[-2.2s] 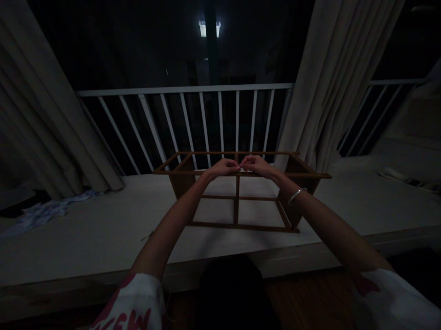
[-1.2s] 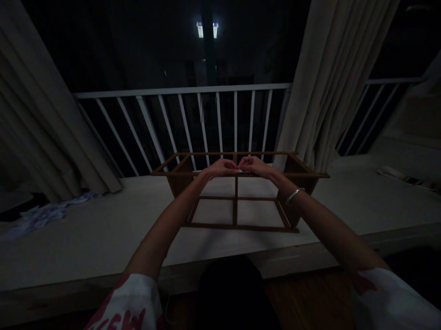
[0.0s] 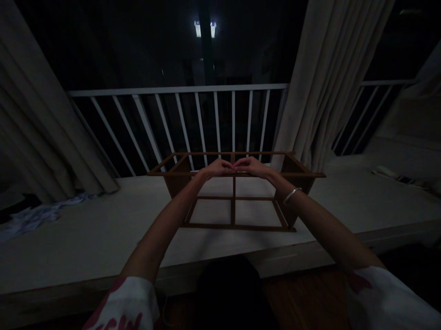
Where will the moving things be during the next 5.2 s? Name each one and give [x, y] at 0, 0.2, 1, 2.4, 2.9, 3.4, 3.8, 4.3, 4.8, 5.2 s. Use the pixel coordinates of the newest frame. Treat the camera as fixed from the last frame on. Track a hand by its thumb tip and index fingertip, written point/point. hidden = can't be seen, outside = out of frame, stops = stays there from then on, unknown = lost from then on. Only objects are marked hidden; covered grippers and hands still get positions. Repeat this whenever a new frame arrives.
left hand: [235, 171]/[235, 171] [235, 172]/[236, 171] [231, 169]/[232, 171] [232, 169]/[234, 168] [231, 165]/[231, 165] stops

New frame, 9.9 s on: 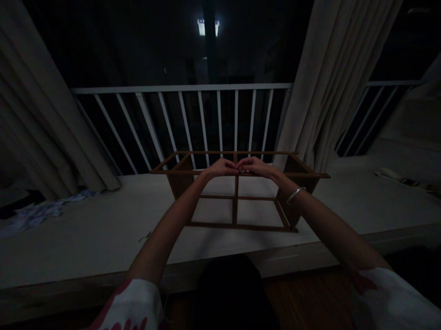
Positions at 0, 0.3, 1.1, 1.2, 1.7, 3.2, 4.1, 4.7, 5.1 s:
left hand: [238, 172]/[239, 171] [237, 172]/[238, 171] [236, 168]/[236, 170] [236, 169]/[237, 170] [234, 167]/[235, 169] [236, 166]/[234, 162] [235, 164]/[237, 162] [238, 164]/[236, 166] [238, 165]/[237, 169]

